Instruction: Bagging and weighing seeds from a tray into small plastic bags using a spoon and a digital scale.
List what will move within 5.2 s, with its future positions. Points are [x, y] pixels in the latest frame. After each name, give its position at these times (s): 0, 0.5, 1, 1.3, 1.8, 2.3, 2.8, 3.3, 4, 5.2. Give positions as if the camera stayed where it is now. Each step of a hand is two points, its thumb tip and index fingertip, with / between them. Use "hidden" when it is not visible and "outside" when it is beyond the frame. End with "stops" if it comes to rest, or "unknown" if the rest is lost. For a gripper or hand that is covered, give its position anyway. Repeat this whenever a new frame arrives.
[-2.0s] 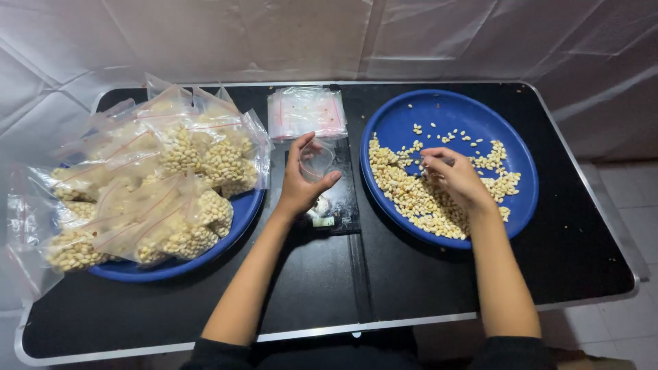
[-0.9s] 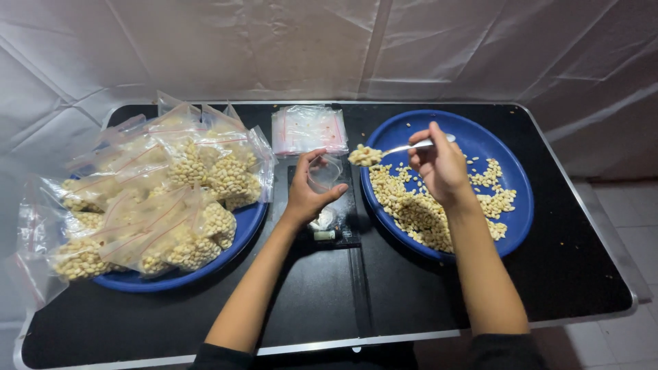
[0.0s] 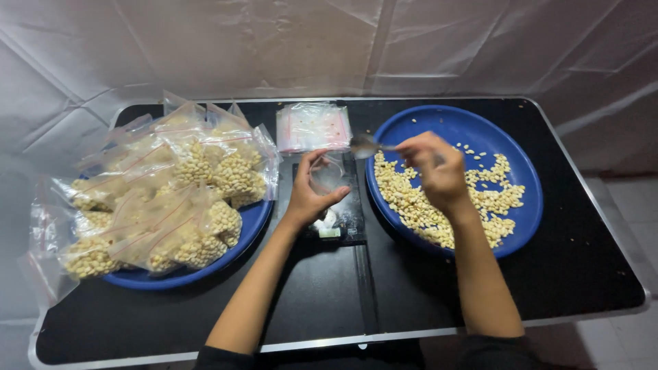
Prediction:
metal spoon: [393, 149] [460, 153] [437, 174] [428, 178] [435, 170] [444, 162] [407, 150] [367, 156] [369, 162] [430, 178]
left hand: [349, 190]/[325, 151] [347, 198]/[321, 153] [342, 196]/[315, 152] [343, 195]/[315, 152] [344, 196]/[319, 154] [350, 194]/[326, 152] [351, 195]/[325, 151] [349, 200]/[322, 152] [341, 202]/[314, 151] [342, 210]/[307, 157]
right hand: [412, 146]/[398, 152] [480, 156]/[468, 153] [459, 167]/[441, 169] [447, 168]/[429, 173] [469, 154]/[445, 162] [483, 144]/[458, 154] [440, 123]/[413, 139] [390, 127]/[369, 147] [391, 152]/[373, 165] [451, 168]/[433, 173]

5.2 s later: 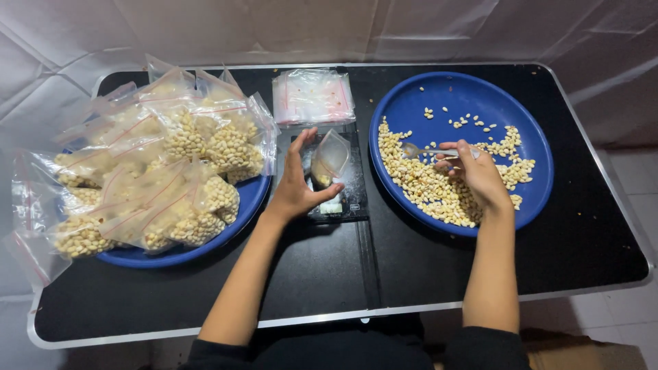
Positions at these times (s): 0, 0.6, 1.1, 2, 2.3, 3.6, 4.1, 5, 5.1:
metal spoon: [437, 152] [438, 153] [430, 164] stops
small clear zip bag with some seeds: [329, 161] [328, 151] [318, 153] [321, 152] [320, 151] [313, 158] [302, 150] stops
left hand: [344, 186]/[307, 129] [333, 162]/[323, 118] [325, 164]/[298, 118] [302, 153]/[306, 127] [301, 154]/[305, 126] [321, 156]/[314, 144] [300, 145]/[294, 134] stops
right hand: [461, 141]/[440, 146] [459, 140]/[445, 146] [439, 164]/[445, 167] [326, 222]/[317, 199] [323, 224]/[313, 195] [370, 200]/[367, 199] [369, 204]/[364, 204] [343, 212]/[336, 199] [329, 223]/[324, 207]

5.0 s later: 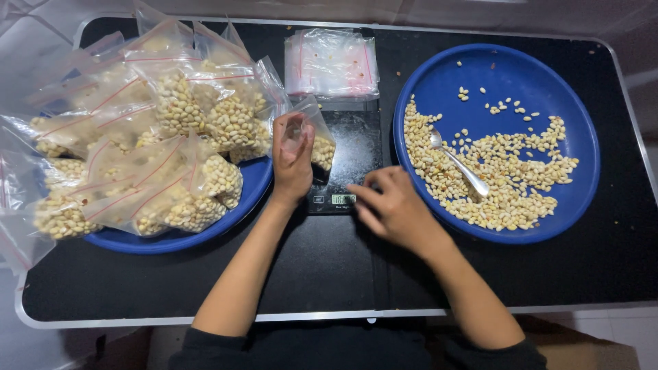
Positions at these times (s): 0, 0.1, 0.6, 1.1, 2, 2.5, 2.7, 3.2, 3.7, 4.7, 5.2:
small clear zip bag with some seeds: [314, 135] [314, 135] [316, 138] [318, 141] [318, 143] [318, 144] [318, 144] [318, 144] [318, 144] [319, 145] [327, 149]
left hand: [311, 127]/[305, 114] [310, 127]/[305, 114] [315, 131]/[309, 117] [317, 132]/[311, 118] [317, 131]/[310, 119] [318, 130]/[310, 119] [316, 130]/[310, 119] [317, 132]/[310, 119] [316, 132]/[310, 120] [318, 133]/[311, 121] [354, 159]/[319, 123]
right hand: [357, 206]/[350, 191] [340, 219]/[336, 200] [321, 238]/[317, 200] [320, 237]/[318, 199] [320, 235]/[319, 199] [320, 235]/[320, 198] [319, 235]/[318, 198] [319, 235]/[319, 197] [320, 235]/[319, 197] [319, 237]/[315, 201] [423, 156]/[433, 136]

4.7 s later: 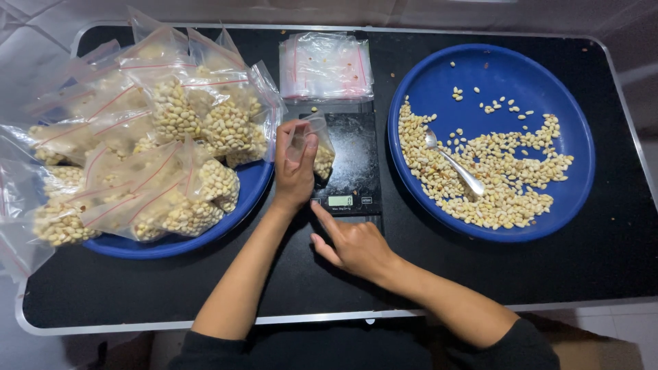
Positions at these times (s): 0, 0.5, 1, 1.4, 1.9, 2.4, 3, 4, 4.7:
metal spoon: [453, 161] [453, 161] [449, 161] [450, 159] [450, 155] [458, 144] [402, 146] [413, 130] [472, 134]
small clear zip bag with some seeds: [314, 147] [321, 150] [322, 150] [322, 150] [324, 151] [326, 153] stops
left hand: [312, 135]/[306, 123] [349, 160]/[313, 125] [346, 160]/[306, 118] [348, 165]/[305, 118] [353, 171]/[307, 116] [352, 169]/[316, 119] [354, 172]/[322, 125] [350, 174]/[315, 121] [345, 177]/[308, 114]
right hand: [316, 238]/[311, 203] [417, 156]/[427, 136] [451, 172]/[460, 171] [459, 173]/[462, 165] [460, 163]/[454, 157] [466, 146]/[471, 159] [415, 156]/[433, 161] [419, 143]/[439, 146] [474, 138]/[485, 144]

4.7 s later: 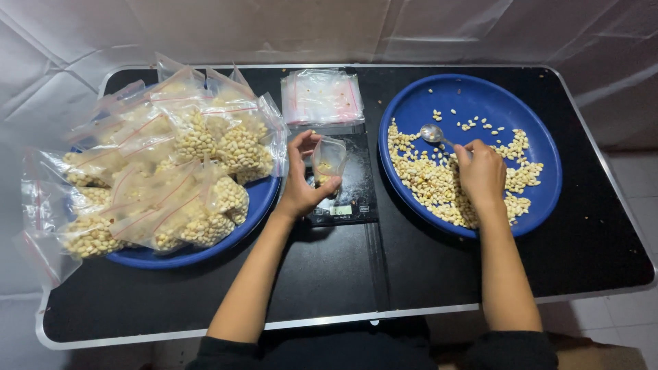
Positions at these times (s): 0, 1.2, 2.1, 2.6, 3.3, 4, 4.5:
small clear zip bag with some seeds: [328, 165] [348, 151] [338, 150] [341, 152] [334, 155] [338, 158] [353, 132]
left hand: [344, 183]/[310, 131] [342, 137]/[342, 129] [329, 133]/[337, 131] [331, 132]/[336, 130] [319, 136]/[323, 133] [319, 169]/[316, 150] [313, 198]/[302, 176]
right hand: [455, 149]/[465, 154] [430, 170]/[432, 162] [360, 234]/[363, 207] [378, 188]/[385, 163] [355, 161]/[350, 155] [360, 141]/[354, 144] [380, 116]/[375, 121]

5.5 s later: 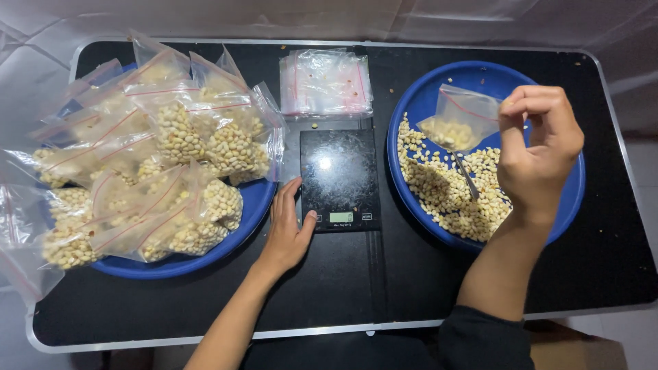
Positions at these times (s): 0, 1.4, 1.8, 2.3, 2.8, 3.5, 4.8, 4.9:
small clear zip bag with some seeds: [460, 119] [459, 128] [431, 145] [434, 142] [420, 145] [416, 146] stops
right hand: [505, 102]/[509, 114] [504, 112]/[510, 125] [483, 124]/[487, 135] [477, 128]/[481, 139] [462, 131]/[465, 142] [457, 132]/[461, 144] stops

